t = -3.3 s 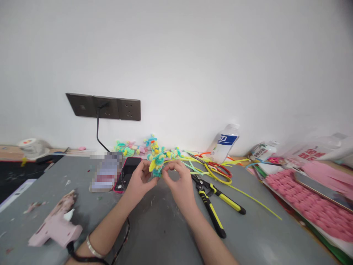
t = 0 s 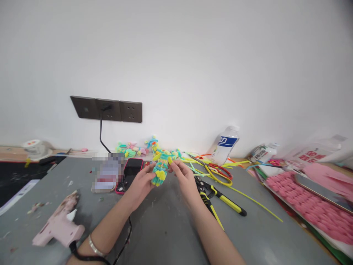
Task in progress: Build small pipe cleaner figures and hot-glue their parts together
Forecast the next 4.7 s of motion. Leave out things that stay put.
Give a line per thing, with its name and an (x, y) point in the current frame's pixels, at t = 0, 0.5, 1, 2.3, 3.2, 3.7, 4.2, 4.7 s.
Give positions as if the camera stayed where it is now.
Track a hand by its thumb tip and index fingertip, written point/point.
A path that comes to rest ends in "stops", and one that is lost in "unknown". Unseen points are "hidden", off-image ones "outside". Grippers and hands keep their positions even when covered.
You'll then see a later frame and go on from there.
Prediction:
teal and yellow pipe cleaner figure: (162, 166) (156, 158) (161, 158) (185, 134) (153, 158) stops
left hand: (157, 173)/(159, 165) (155, 167)/(154, 162) (158, 170)/(158, 163) (162, 173)/(159, 185) (152, 166)/(149, 160) (152, 167)/(152, 164) stops
right hand: (171, 163)/(168, 166) (162, 172)/(162, 164) (162, 171)/(161, 167) (180, 144)/(181, 142) (169, 159)/(165, 159) (178, 159)/(172, 152) (182, 153)/(177, 150) (174, 154)/(178, 155)

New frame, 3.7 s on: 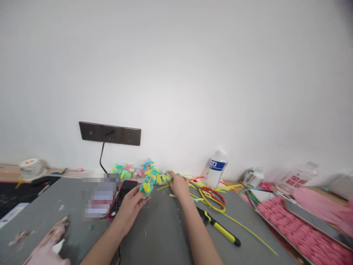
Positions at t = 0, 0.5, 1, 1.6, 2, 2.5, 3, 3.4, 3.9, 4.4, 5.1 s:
teal and yellow pipe cleaner figure: (148, 182) (147, 182) (147, 182) (147, 180) (147, 180) (146, 177) (143, 179) (148, 182) (150, 183) (153, 187) (175, 170)
mint and yellow pipe cleaner figure: (163, 178) (166, 179) (165, 181) (168, 171) (166, 168) (163, 169) stops
left hand: (148, 190)/(148, 187) (146, 190)/(147, 188) (147, 189)/(147, 188) (145, 189)/(146, 186) (146, 189)/(146, 186) (146, 188)/(145, 185) (147, 189)/(144, 184) (150, 194)/(145, 186) (153, 197)/(149, 189) (157, 201)/(154, 195) (154, 198)/(152, 189)
right hand: (174, 182)/(168, 173) (177, 176)/(173, 172) (170, 176)/(174, 178) (169, 169)/(174, 164) (166, 176)/(171, 167) (162, 178)/(165, 172) (164, 173)/(164, 172) (151, 180)/(152, 180) (151, 177)/(150, 178) (154, 179)/(152, 180) (177, 166)/(178, 169)

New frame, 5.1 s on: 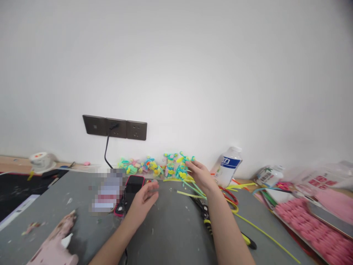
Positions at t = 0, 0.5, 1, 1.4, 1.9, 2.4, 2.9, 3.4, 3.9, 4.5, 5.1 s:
pale yellow pipe cleaner: hidden hidden hidden hidden hidden hidden hidden hidden (195, 176) (206, 181) (235, 196)
right hand: (185, 162)/(186, 165) (181, 165)/(183, 167) (182, 169)/(181, 166) (181, 179)/(182, 169) (181, 176)/(182, 169) (198, 175)/(195, 173) (192, 185)/(193, 182) (192, 180)/(193, 178) (196, 182)/(195, 182) (199, 175)/(206, 179) (217, 157)/(213, 168)

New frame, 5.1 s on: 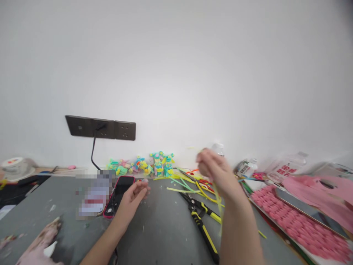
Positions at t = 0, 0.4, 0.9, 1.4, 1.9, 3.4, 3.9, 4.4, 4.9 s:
pale yellow pipe cleaner: (215, 188) (152, 196) (153, 195) (156, 190) (158, 190) (164, 228) (170, 232) (169, 226) (167, 215)
left hand: (148, 188)/(148, 185) (153, 192)/(152, 193) (151, 192)/(152, 196) (154, 198)/(154, 205) (152, 192)/(151, 200) (150, 191)/(148, 199) (152, 201)/(151, 206) (156, 201)/(154, 205) (145, 188)/(145, 189)
right hand: (200, 154)/(197, 164) (155, 192)/(155, 201) (155, 193)/(155, 198) (156, 189)/(158, 194) (157, 190)/(158, 199) (150, 202)/(152, 211) (153, 208)/(153, 217) (155, 203)/(154, 212) (158, 210)/(155, 201)

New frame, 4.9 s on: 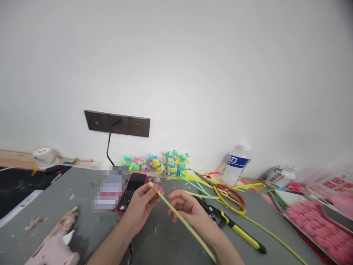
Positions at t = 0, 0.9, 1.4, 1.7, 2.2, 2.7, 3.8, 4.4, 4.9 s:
pale yellow pipe cleaner: (182, 219) (186, 190) (183, 201) (184, 195) (196, 192) (204, 207) (195, 197) (180, 193) (189, 193)
left hand: (158, 187)/(158, 189) (174, 206)/(173, 214) (180, 244)/(177, 251) (177, 220)/(178, 230) (170, 203)/(175, 211) (169, 197)/(169, 201) (170, 199)/(169, 204) (177, 218)/(175, 228) (174, 203)/(170, 213)
right hand: (172, 213)/(168, 203) (177, 200)/(174, 200) (171, 227)/(170, 227) (172, 210)/(173, 207) (175, 196)/(177, 196) (173, 198)/(175, 204) (170, 202)/(170, 207) (173, 210)/(174, 209) (172, 201)/(175, 202)

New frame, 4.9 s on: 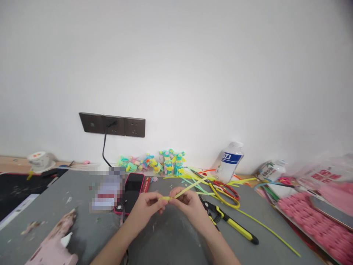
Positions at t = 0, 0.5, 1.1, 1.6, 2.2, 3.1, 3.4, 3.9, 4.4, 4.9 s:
pale yellow pipe cleaner: (185, 191) (191, 213) (185, 204) (175, 210) (179, 196) (179, 193) (179, 193) (185, 193) stops
left hand: (170, 200)/(167, 211) (165, 196)/(166, 201) (174, 216)/(171, 224) (180, 242)/(175, 247) (175, 214)/(175, 227) (172, 209)/(168, 230) (172, 209)/(166, 234) (168, 201)/(169, 221) (166, 199)/(166, 217) (165, 201)/(165, 217)
right hand: (169, 199)/(171, 200) (165, 199)/(168, 208) (171, 224)/(176, 217) (173, 231)/(173, 223) (170, 204)/(174, 206) (168, 206)/(168, 205) (168, 206)/(169, 206) (169, 198)/(170, 201) (171, 197)/(170, 198) (172, 196)/(172, 201)

